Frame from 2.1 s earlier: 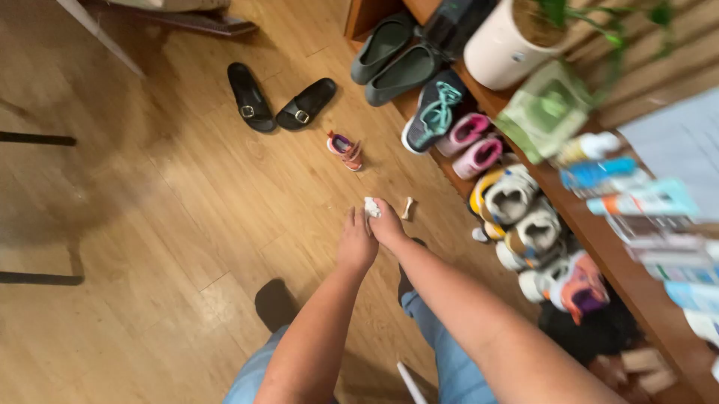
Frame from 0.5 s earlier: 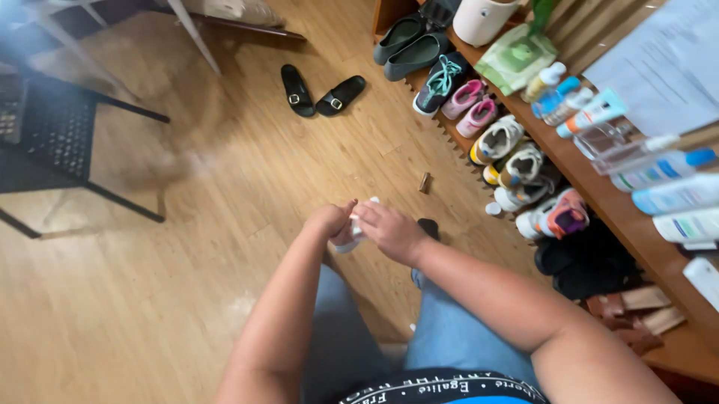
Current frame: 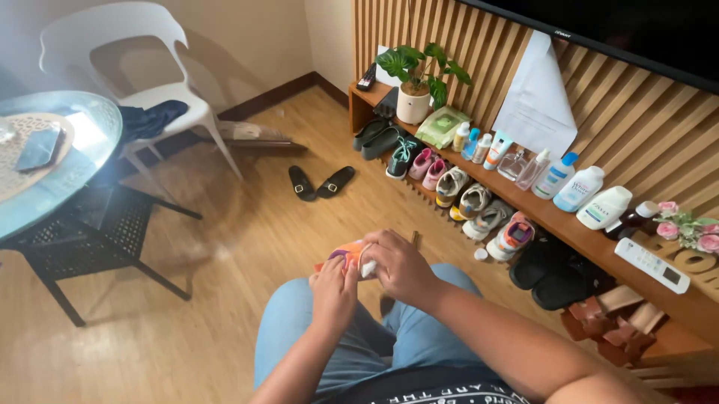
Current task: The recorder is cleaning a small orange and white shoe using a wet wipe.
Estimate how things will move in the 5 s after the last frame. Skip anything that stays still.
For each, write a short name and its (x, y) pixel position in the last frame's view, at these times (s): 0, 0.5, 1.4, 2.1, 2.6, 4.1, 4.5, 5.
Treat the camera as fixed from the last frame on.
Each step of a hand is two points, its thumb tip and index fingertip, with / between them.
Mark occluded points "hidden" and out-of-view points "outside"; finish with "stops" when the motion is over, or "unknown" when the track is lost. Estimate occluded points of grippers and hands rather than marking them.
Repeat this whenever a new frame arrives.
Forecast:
small orange and white shoe: (349, 256) (324, 248) (321, 267) (320, 248) (295, 254) (328, 213) (343, 217) (336, 230)
crumpled white wet wipe: (367, 264) (339, 238) (296, 240) (332, 195) (307, 228) (333, 236) (358, 234) (350, 224)
left hand: (355, 264)/(353, 266) (342, 264)/(356, 258) (355, 298)/(342, 285) (347, 273)/(343, 277) (312, 261)/(317, 255) (312, 242)/(336, 220) (334, 249)/(351, 228) (331, 257)/(345, 229)
right hand: (371, 260)/(363, 261) (357, 254)/(339, 233) (302, 245)/(293, 229) (334, 188)/(328, 181) (328, 242)/(298, 227) (343, 252)/(327, 234) (363, 252)/(345, 231) (357, 248)/(339, 224)

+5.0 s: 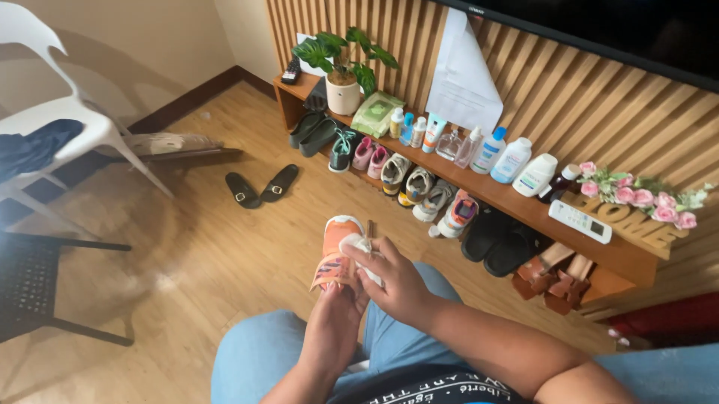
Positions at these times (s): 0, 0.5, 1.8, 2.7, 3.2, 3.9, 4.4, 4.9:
small orange and white shoe: (339, 251) (342, 258) (326, 266) (311, 279) (315, 287) (314, 288) (332, 286) (315, 286)
crumpled white wet wipe: (356, 247) (363, 254) (345, 281) (342, 283) (343, 308) (344, 290) (373, 260) (348, 291)
left hand: (336, 280)/(351, 252) (340, 285)/(357, 265) (348, 302)/(345, 275) (339, 303)/(346, 284) (340, 310)/(341, 307) (354, 312)/(342, 322) (350, 309)/(341, 313) (350, 314)/(345, 320)
right hand: (363, 271)/(346, 246) (368, 275)/(349, 252) (351, 293)/(331, 273) (346, 295)/(325, 286) (343, 312)/(334, 303) (344, 296)/(338, 288) (371, 256)/(368, 249) (350, 296)/(335, 288)

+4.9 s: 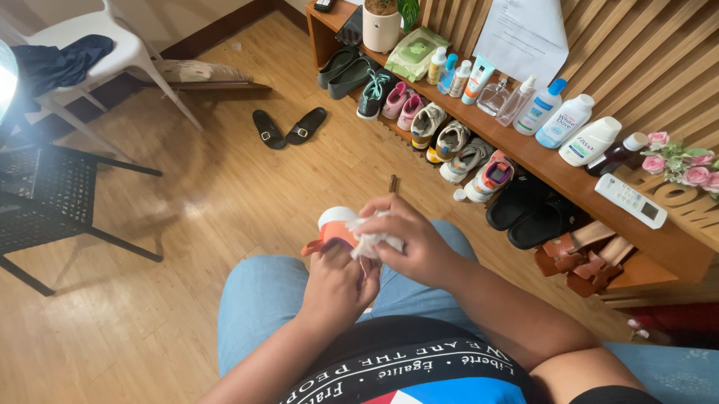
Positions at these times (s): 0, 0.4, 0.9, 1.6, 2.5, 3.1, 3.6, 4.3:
small orange and white shoe: (338, 231) (347, 237) (372, 249) (365, 222) (358, 240) (328, 222) (344, 219) (357, 222)
crumpled white wet wipe: (372, 238) (378, 239) (384, 218) (400, 215) (391, 220) (358, 252) (370, 236) (363, 227)
left hand: (371, 262)/(365, 268) (378, 268)/(374, 266) (381, 281)/(375, 285) (377, 267)/(362, 261) (346, 245)/(364, 233) (345, 256)/(357, 256) (364, 265)/(366, 265) (380, 277)/(373, 275)
right hand: (374, 243)/(359, 234) (377, 241)/(370, 239) (392, 210)/(380, 202) (371, 239)/(377, 191) (402, 225)/(363, 208) (362, 248)/(350, 244) (365, 232)/(361, 225) (372, 221)/(363, 216)

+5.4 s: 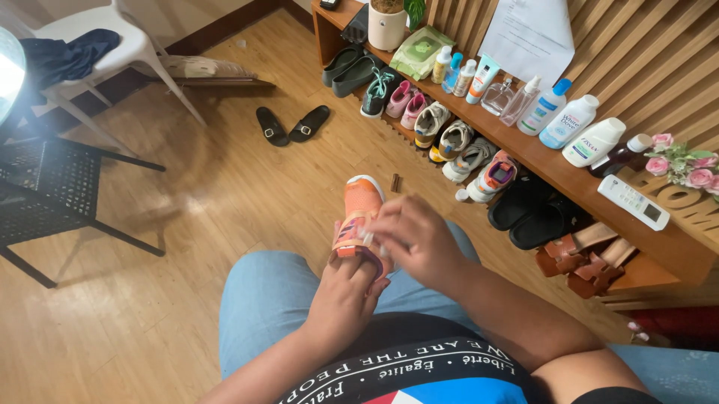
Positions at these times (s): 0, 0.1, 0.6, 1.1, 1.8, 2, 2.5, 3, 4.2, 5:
small orange and white shoe: (359, 220) (356, 220) (351, 222) (356, 241) (360, 242) (360, 241) (358, 245) (358, 254) (362, 256) (372, 252)
crumpled white wet wipe: (365, 233) (363, 241) (365, 231) (362, 235) (351, 257) (351, 252) (350, 250) (362, 222) (382, 243) (384, 227)
left hand: (386, 279)/(378, 267) (384, 278)/(375, 267) (374, 274)/(365, 274) (369, 269)/(342, 289) (366, 271)/(351, 289) (365, 271)/(342, 291) (362, 270)/(338, 291) (363, 270)/(343, 293) (350, 263)/(351, 295) (389, 286)/(381, 271)
right hand: (381, 229)/(366, 226) (376, 236)/(361, 232) (371, 232)/(366, 230) (370, 242)/(362, 236) (363, 256)/(358, 251) (365, 252)/(360, 249) (363, 256)/(356, 250) (372, 235)/(364, 233) (369, 242)/(365, 233) (375, 229)/(371, 221)

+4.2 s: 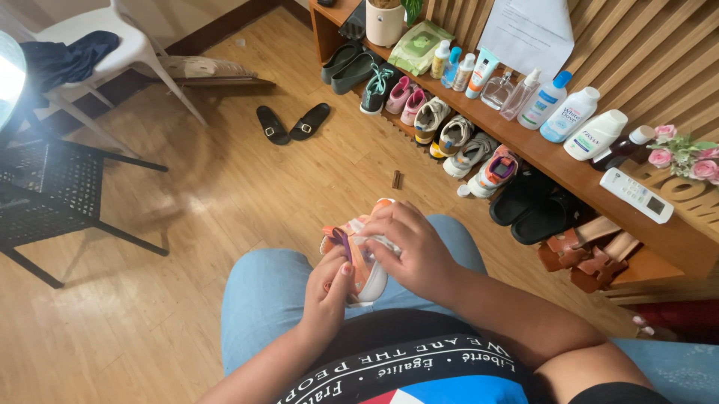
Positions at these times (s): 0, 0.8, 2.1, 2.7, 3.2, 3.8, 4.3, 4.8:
small orange and white shoe: (359, 254) (370, 250) (343, 238) (347, 230) (348, 236) (343, 245) (336, 236) (327, 231)
crumpled white wet wipe: (379, 241) (381, 225) (352, 228) (358, 245) (361, 237) (355, 251) (335, 260) (353, 226)
left hand: (347, 261)/(349, 293) (387, 283)/(379, 269) (357, 251)/(362, 241) (336, 241)/(346, 242) (375, 267)/(376, 264) (377, 272)/(377, 276) (358, 270)/(359, 278) (351, 248)/(350, 252)
right hand: (366, 240)/(362, 231) (372, 226)/(367, 218) (357, 241)/(353, 235) (358, 251)/(337, 226) (363, 246)/(340, 234) (349, 257)/(336, 231) (347, 260)/(331, 242) (362, 236)/(357, 217)

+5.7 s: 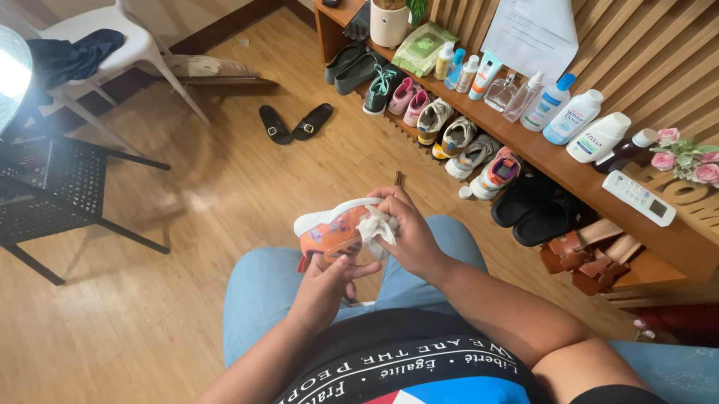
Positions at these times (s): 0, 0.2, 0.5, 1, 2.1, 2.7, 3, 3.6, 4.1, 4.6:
small orange and white shoe: (335, 230) (335, 234) (343, 237) (345, 236) (337, 233) (339, 228) (346, 221) (344, 221) (336, 223) (345, 217)
crumpled white wet wipe: (376, 227) (375, 233) (377, 229) (386, 203) (367, 218) (368, 209) (345, 249) (345, 249) (362, 221) (374, 212)
left hand: (347, 258)/(351, 256) (360, 269)/(349, 239) (375, 282)/(362, 250) (358, 261)/(355, 241) (350, 262)/(346, 238) (343, 251)/(341, 231) (336, 248)/(339, 233) (332, 244)/(340, 240) (324, 242)/(334, 239) (363, 260)/(341, 226)
right hand: (369, 229)/(376, 224) (367, 231)/(378, 227) (366, 231)/(377, 221) (387, 195)/(378, 174) (372, 220)/(358, 208) (374, 216)/(362, 201) (358, 240)/(339, 230) (358, 247)/(344, 235) (371, 229)/(355, 209) (377, 218)/(369, 201)

